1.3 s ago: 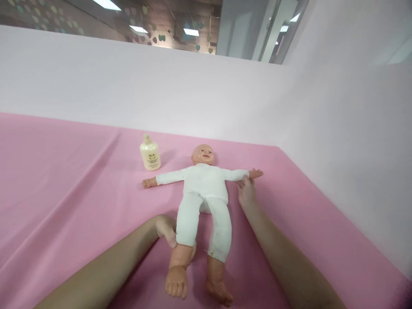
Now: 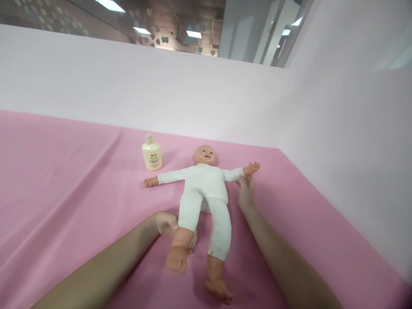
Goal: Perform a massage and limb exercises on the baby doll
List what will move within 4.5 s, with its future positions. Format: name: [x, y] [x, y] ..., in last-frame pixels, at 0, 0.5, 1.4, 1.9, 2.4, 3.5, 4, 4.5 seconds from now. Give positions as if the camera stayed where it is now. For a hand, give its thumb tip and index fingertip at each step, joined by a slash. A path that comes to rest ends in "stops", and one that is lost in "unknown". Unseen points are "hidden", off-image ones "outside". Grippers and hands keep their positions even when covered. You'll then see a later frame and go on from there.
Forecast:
right hand: [240, 175]/[245, 168] [244, 175]/[248, 169] [220, 183]/[221, 175] [244, 176]/[246, 171] [241, 176]/[246, 171] [233, 177]/[238, 170] [241, 176]/[244, 172] [228, 180]/[234, 170]

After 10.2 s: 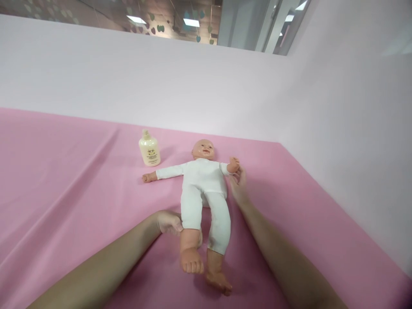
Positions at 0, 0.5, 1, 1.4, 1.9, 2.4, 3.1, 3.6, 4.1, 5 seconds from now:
right hand: [228, 173]/[234, 164] [241, 171]/[244, 169] [246, 167]/[252, 163] [218, 181]/[218, 170] [216, 183]/[213, 171] [248, 167]/[252, 162] [242, 168]/[245, 164] [230, 171]/[240, 158] [218, 181]/[212, 172] [226, 172]/[232, 160]

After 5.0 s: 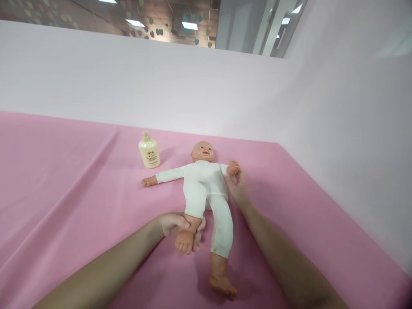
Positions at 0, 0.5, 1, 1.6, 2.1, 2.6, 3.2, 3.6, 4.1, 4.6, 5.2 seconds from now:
left hand: [185, 228]/[197, 231] [173, 269]/[195, 257] [171, 257]/[188, 255] [180, 187]/[182, 197] [186, 185]/[190, 197] [173, 225]/[182, 237] [176, 266]/[191, 260] [166, 240]/[179, 248] [181, 185]/[184, 204] [186, 185]/[188, 203] [175, 236]/[188, 249]
right hand: [226, 174]/[232, 162] [244, 171]/[251, 166] [243, 170]/[253, 164] [220, 180]/[221, 168] [217, 183]/[207, 176] [229, 173]/[236, 160] [246, 170]/[253, 166] [245, 169]/[254, 164] [221, 180]/[222, 168] [217, 182]/[209, 175] [229, 172]/[235, 160]

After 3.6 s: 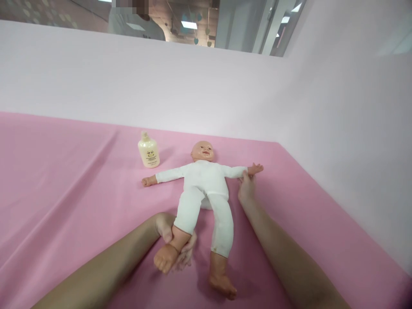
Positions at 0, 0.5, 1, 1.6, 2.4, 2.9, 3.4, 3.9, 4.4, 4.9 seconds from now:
left hand: [166, 240]/[179, 247] [180, 184]/[183, 203] [186, 185]/[187, 203] [175, 235]/[188, 248] [167, 254]/[183, 257] [186, 184]/[191, 202] [185, 197]/[193, 219] [179, 246]/[189, 250] [175, 195]/[183, 215] [183, 185]/[188, 203]
right hand: [244, 169]/[253, 163] [220, 179]/[222, 167] [217, 182]/[209, 174] [229, 171]/[235, 159] [241, 169]/[252, 162] [217, 182]/[213, 173] [219, 179]/[221, 167] [244, 169]/[250, 163] [236, 169]/[246, 159] [219, 180]/[213, 171]

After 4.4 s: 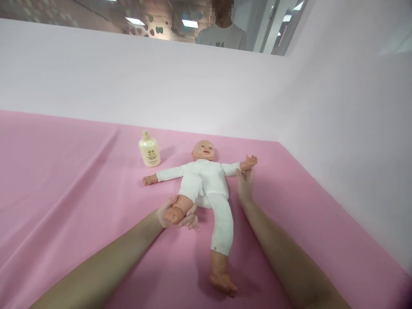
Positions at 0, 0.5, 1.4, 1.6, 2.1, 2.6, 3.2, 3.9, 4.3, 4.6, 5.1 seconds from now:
left hand: [176, 195]/[184, 214] [184, 184]/[189, 202] unknown
right hand: [237, 169]/[247, 159] [219, 180]/[213, 171] [241, 167]/[250, 159] [243, 168]/[249, 163] [232, 170]/[240, 159] [219, 180]/[218, 170] [227, 172]/[234, 161] [243, 169]/[249, 163] [238, 168]/[245, 161] [229, 172]/[236, 162] [220, 179]/[220, 169]

